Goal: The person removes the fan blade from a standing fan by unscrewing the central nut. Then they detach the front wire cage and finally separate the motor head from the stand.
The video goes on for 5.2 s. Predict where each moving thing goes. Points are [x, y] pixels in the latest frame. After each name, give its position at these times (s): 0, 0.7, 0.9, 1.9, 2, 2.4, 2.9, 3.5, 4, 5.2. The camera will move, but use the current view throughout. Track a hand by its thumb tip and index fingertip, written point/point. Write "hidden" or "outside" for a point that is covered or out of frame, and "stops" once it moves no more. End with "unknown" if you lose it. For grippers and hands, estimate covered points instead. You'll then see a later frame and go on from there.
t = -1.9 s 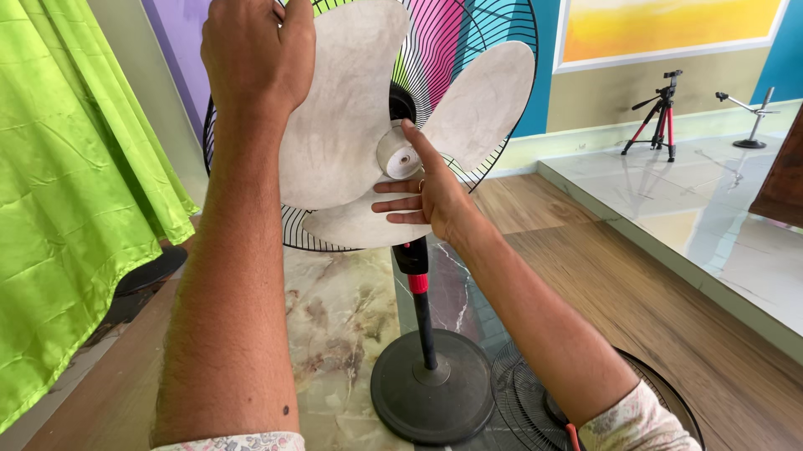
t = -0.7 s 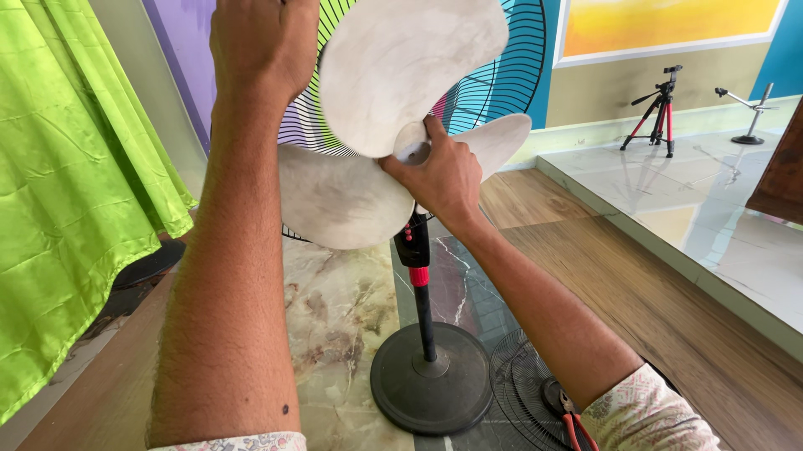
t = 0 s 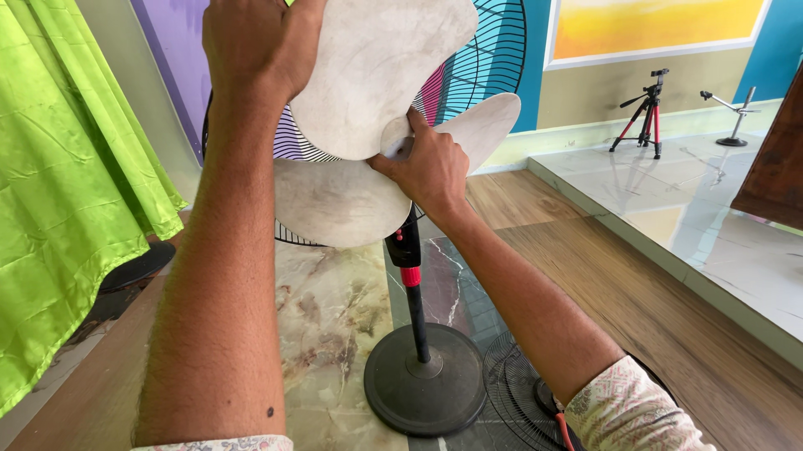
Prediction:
white three-blade fan propeller: [399, 140] [401, 147] [402, 152] [414, 149] [414, 151] [411, 148] [414, 149] [412, 146] [409, 144] [416, 153]
left hand: outside/[291, 31] outside/[292, 13] outside/[293, 5] outside outside outside outside outside outside outside/[307, 28]
right hand: [371, 162]/[408, 112] [376, 165]/[408, 108] [387, 173]/[409, 109] [412, 180]/[398, 119] [413, 181]/[397, 120] [429, 176]/[396, 121] [396, 174]/[441, 144] [400, 141]/[425, 166] [405, 183]/[391, 159] [387, 167]/[427, 127]

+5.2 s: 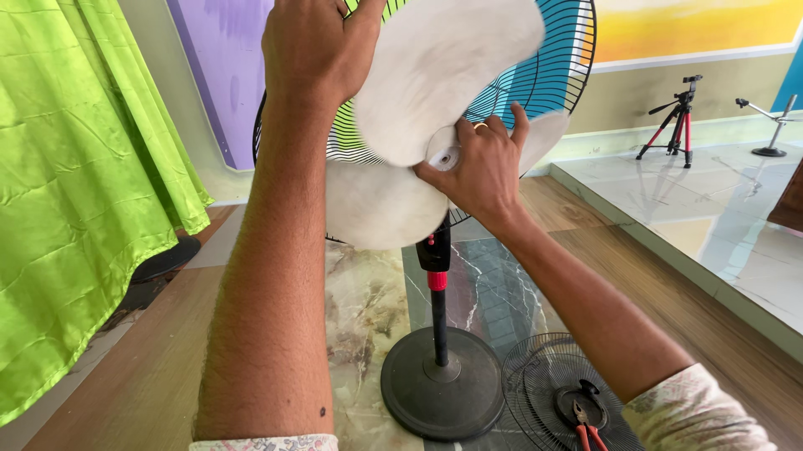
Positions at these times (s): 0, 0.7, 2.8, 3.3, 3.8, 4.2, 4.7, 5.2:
white three-blade fan propeller: [443, 153] [442, 146] [437, 155] [458, 148] [443, 146] [429, 152] stops
right hand: [415, 166]/[456, 127] [432, 163]/[413, 127] [438, 169]/[458, 125] [444, 160]/[430, 124] [431, 190]/[418, 154] [433, 153]/[486, 147] [409, 161]/[458, 160] [405, 168]/[451, 142]

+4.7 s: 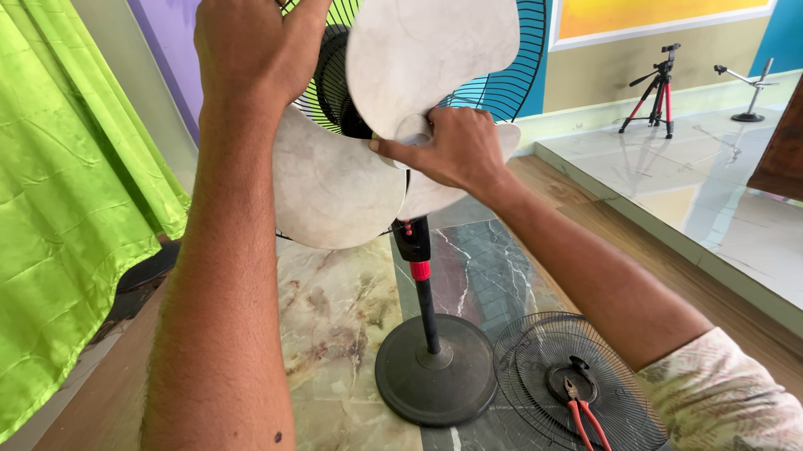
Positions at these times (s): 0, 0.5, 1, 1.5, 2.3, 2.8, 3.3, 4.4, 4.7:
white three-blade fan propeller: [408, 140] [403, 140] [407, 144] [414, 139] [402, 150] [397, 140] [398, 140] [454, 263] [497, 222]
left hand: outside outside outside/[265, 4] outside outside outside/[270, 0] unknown
right hand: [382, 155]/[435, 151] [379, 163]/[426, 132] [412, 142]/[419, 116] [412, 141]/[406, 107] [399, 188]/[445, 139] [371, 132]/[415, 153] [374, 164]/[422, 117] [440, 304]/[453, 228] [468, 252]/[505, 198]

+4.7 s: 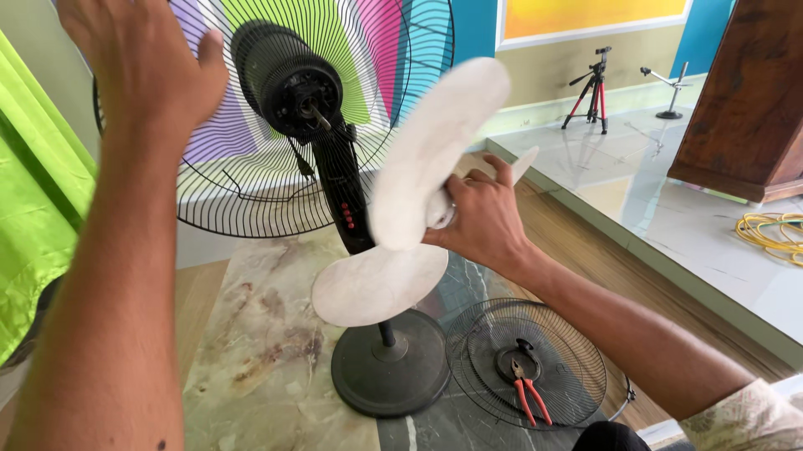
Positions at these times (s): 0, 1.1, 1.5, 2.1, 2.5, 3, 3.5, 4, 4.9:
white three-blade fan propeller: [430, 210] [449, 318] [477, 332] [533, 322] [520, 356] stops
right hand: [406, 240]/[440, 188] [458, 331]/[454, 315] [546, 328]/[535, 335] [550, 356]/[547, 342] [553, 360]/[594, 337] [516, 382]/[528, 340] [488, 331]/[499, 292] [399, 257]/[403, 202] [305, 135]/[322, 90]

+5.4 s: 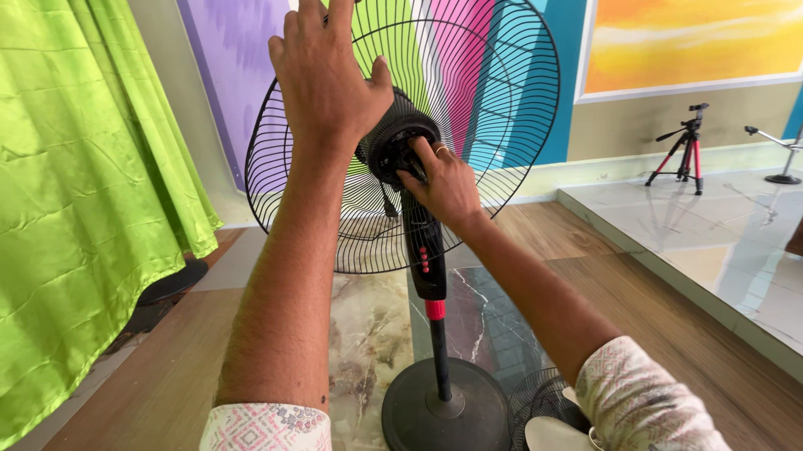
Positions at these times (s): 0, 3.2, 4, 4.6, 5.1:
left hand: [375, 60]/outside [401, 133]/[391, 171] [396, 134]/[411, 177] [389, 132]/[406, 171] [387, 129]/[404, 164]
right hand: [400, 173]/[416, 144] [476, 7]/[482, 27] [471, 15]/[481, 36] [468, 27]/[476, 56] [464, 30]/[472, 61]

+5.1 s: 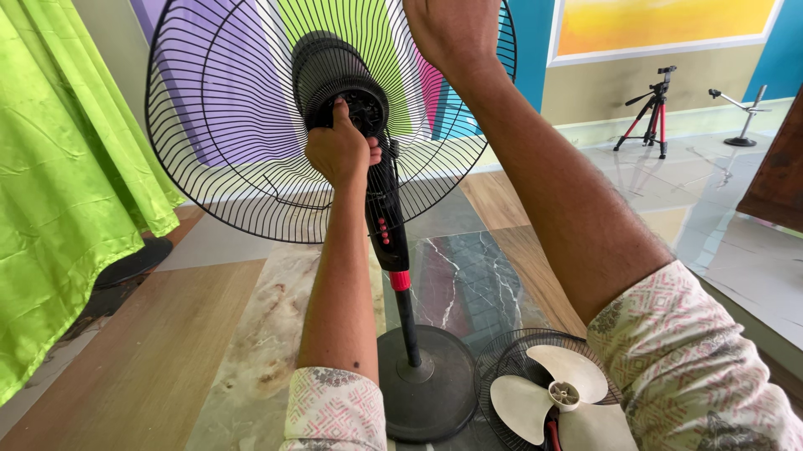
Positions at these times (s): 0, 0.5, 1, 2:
left hand: [339, 96]/[361, 134] [292, 91]/[286, 99] outside outside
right hand: outside/[427, 14] [419, 8]/outside [363, 157]/[376, 101] [343, 140]/[378, 111]

